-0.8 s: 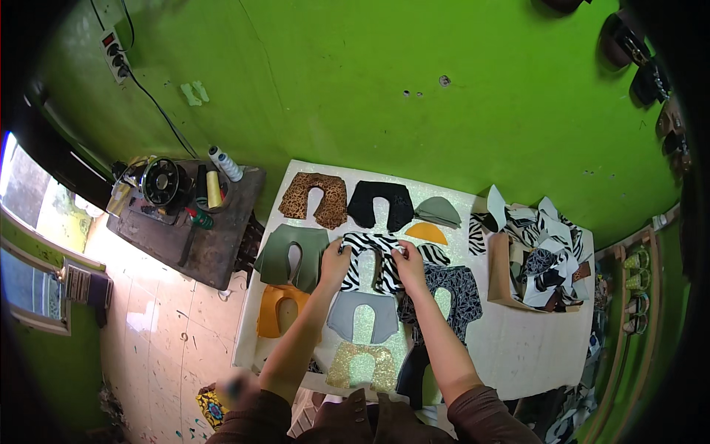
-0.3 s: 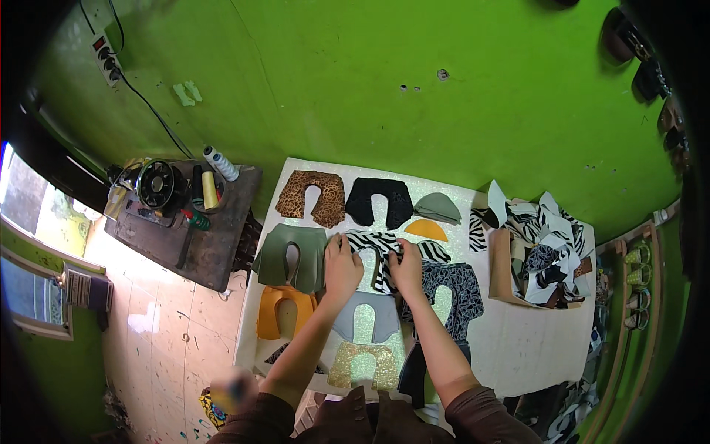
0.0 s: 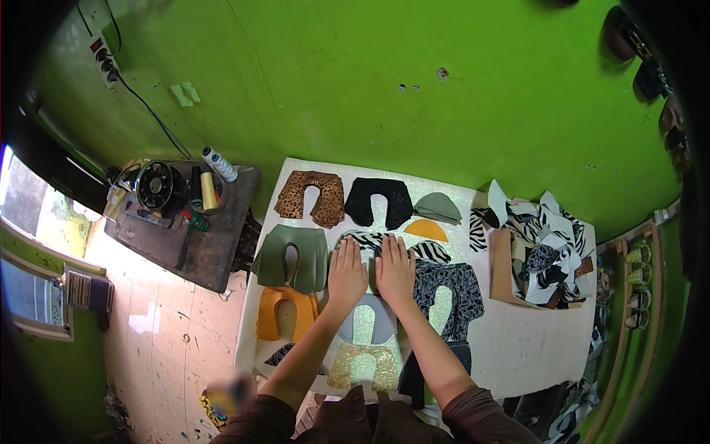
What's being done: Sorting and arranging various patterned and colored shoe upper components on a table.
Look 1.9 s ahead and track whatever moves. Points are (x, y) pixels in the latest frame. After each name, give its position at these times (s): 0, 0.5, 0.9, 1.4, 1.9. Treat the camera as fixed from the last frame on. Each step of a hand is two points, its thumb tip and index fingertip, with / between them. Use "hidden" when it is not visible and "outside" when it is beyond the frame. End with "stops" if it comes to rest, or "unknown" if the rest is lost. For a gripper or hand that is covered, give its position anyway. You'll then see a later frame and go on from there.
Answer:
left hand: (362, 264)/(354, 242) (360, 266)/(352, 243) (370, 268)/(365, 247) (457, 316)/(452, 302) (506, 316)/(504, 303)
right hand: (381, 258)/(389, 238) (374, 259)/(382, 238) (383, 265)/(384, 246) (463, 318)/(461, 309) (517, 320)/(517, 312)

